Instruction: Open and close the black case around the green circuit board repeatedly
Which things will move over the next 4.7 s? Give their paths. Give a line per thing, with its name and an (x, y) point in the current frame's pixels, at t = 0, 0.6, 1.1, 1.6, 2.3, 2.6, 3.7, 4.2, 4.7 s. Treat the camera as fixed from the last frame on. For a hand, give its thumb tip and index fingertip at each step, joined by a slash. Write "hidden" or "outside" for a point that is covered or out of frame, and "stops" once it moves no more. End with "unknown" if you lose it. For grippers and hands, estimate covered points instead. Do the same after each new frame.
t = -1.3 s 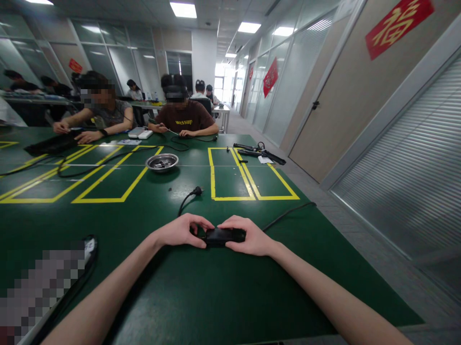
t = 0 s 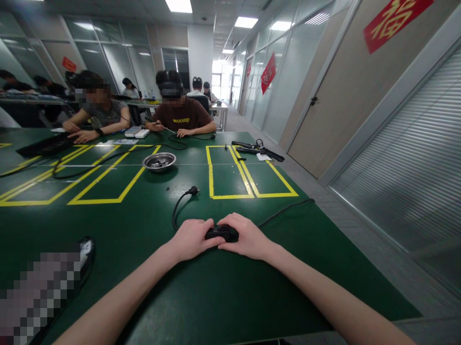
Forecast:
black plastic case lid: (223, 231) (216, 225) (215, 239) (240, 193) (274, 177) (274, 178) hidden (277, 177) (271, 178)
black plastic case base: (223, 237) (216, 231) (215, 244) (240, 197) (274, 180) (274, 181) hidden (276, 183) (269, 184)
green circuit board with power cord: (223, 234) (217, 228) (215, 241) (242, 195) (275, 179) (276, 179) hidden (278, 179) (273, 181)
left hand: (223, 240)/(210, 237) (220, 233)/(205, 232) (221, 232)/(209, 245) (193, 210)/(199, 208) (208, 220)/(212, 219) (209, 223)/(213, 222) stops
right hand: (219, 248)/(217, 232) (221, 234)/(216, 223) (218, 249)/(215, 237) (245, 194)/(246, 200) (268, 178)/(273, 175) (272, 180)/(278, 178) unknown

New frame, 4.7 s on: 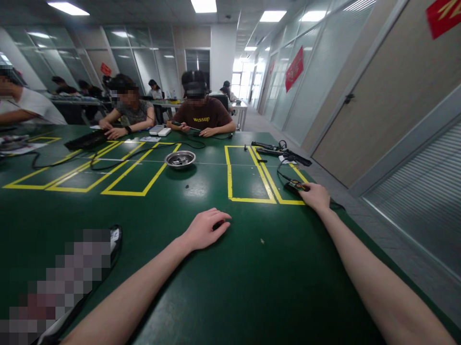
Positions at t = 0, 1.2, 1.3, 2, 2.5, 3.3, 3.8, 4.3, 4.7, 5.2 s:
black plastic case lid: (297, 183) (237, 225) (237, 224) (229, 220) stops
black plastic case base: (294, 190) (238, 258) (238, 257) (233, 254) stops
green circuit board with power cord: (297, 186) (236, 237) (235, 236) (229, 239) (230, 233) (227, 231) (229, 230) (226, 237) (228, 246) (228, 246)
left hand: (229, 225)/(232, 222) (232, 258)/(233, 226) (231, 256)/(232, 226) (228, 247)/(227, 223) (215, 235)/(218, 223) (225, 240)/(226, 226) (222, 234)/(221, 219) (208, 238)/(206, 233) (208, 249)/(206, 243) (211, 252)/(207, 244)
right hand: (294, 190)/(294, 188) (243, 240)/(239, 232) (242, 240)/(238, 232) (238, 244)/(233, 238) (254, 234)/(250, 235) (250, 233)/(245, 234) (251, 232)/(246, 232) (253, 235)/(252, 239) (251, 242)/(251, 246) (251, 245)/(247, 245)

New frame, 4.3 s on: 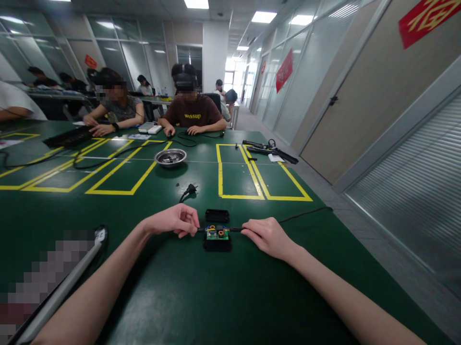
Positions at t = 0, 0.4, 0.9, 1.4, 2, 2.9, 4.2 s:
black plastic case lid: (218, 216) (218, 216) (218, 216) (218, 216) (218, 215) (221, 222) (221, 236)
green circuit board with power cord: (217, 233) (218, 242) (218, 243) (220, 244) (220, 238) (220, 238) (222, 241)
left hand: (198, 235)/(197, 230) (198, 246)/(196, 240) (202, 248)/(197, 241) (202, 247)/(195, 245) (208, 215)/(207, 214) (210, 225)/(205, 223) (213, 239)/(205, 236)
right hand: (243, 230)/(241, 234) (240, 238)/(240, 241) (240, 241)/(237, 241) (236, 244)/(237, 249) (236, 222)/(229, 218) (233, 222)/(233, 224) (230, 236)/(235, 236)

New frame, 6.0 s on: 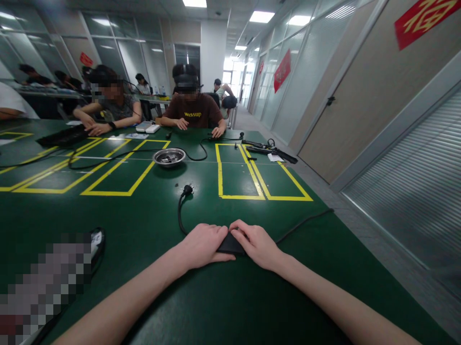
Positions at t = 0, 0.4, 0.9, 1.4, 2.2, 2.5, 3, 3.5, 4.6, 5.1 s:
black plastic case lid: (230, 243) (233, 245) (241, 239) (295, 170) (285, 182) (288, 182) (287, 177) (285, 179) (241, 194) (225, 222)
black plastic case base: (230, 250) (232, 251) (240, 243) (296, 174) (285, 185) (287, 185) (283, 186) (282, 186) (238, 205) (226, 247)
green circuit board with power cord: (230, 246) (232, 248) (240, 240) (295, 172) (286, 183) (288, 183) (284, 182) (288, 181) (243, 201) (231, 232)
left hand: (233, 260)/(226, 240) (233, 256)/(219, 244) (232, 236)/(223, 237) (218, 219)/(218, 222) (219, 222)/(216, 229) (218, 222)/(216, 228) (219, 224)/(213, 233) (219, 224)/(212, 233) (217, 223)/(216, 224) (224, 247)/(222, 233)
right hand: (231, 231)/(229, 238) (232, 264)/(222, 246) (238, 250)/(230, 240) (300, 171)/(299, 175) (280, 184)/(282, 179) (282, 184)/(282, 179) (292, 179)/(289, 179) (284, 179)/(289, 180) (237, 209)/(241, 200) (233, 239)/(229, 228)

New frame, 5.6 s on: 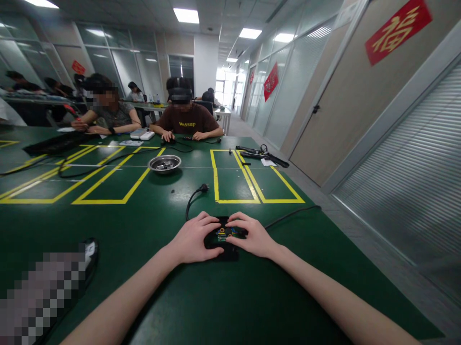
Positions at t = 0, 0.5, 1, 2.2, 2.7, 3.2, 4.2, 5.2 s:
black plastic case base: (226, 254) (223, 248) (223, 248) (223, 248) (223, 248) (223, 248) (221, 241) (221, 240)
green circuit board with power cord: (225, 234) (222, 232) (222, 229) (225, 242) (224, 244) (222, 244) (220, 237) (221, 236)
left hand: (221, 250)/(223, 229) (212, 233)/(208, 234) (204, 228)/(197, 234) (198, 240)/(196, 242) (198, 242)/(195, 243) (209, 244)/(203, 243) (206, 238)/(202, 241) (208, 218)/(208, 218)
right hand: (227, 240)/(225, 230) (226, 237)/(223, 229) (238, 225)/(238, 231) (239, 231)/(243, 242) (238, 235)/(242, 244) (237, 242)/(239, 248) (232, 236)/(235, 241) (234, 220)/(228, 217)

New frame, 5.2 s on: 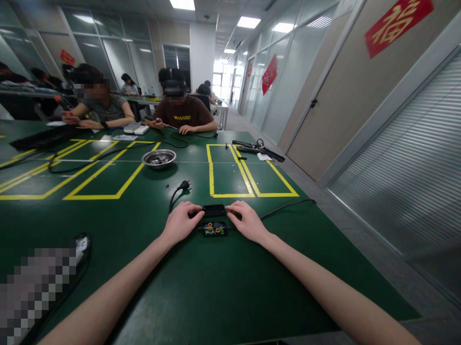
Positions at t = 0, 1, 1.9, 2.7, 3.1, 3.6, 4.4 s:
black plastic case lid: (214, 210) (214, 219) (219, 226) (218, 228) (216, 227) (220, 233) (221, 227)
green circuit board with power cord: (215, 228) (215, 228) (219, 230) (218, 230) (216, 230) (221, 236) (221, 230)
left hand: (202, 212)/(203, 212) (202, 222)/(199, 222) (211, 223)/(208, 225) (222, 238)/(206, 232) (223, 242)/(216, 223) (226, 244)/(214, 232) (214, 234)/(214, 222)
right hand: (229, 214)/(223, 211) (228, 219)/(227, 220) (219, 231)/(221, 226) (219, 240)/(219, 229) (218, 231)/(217, 226) (221, 228)/(219, 229) (221, 236)/(224, 232)

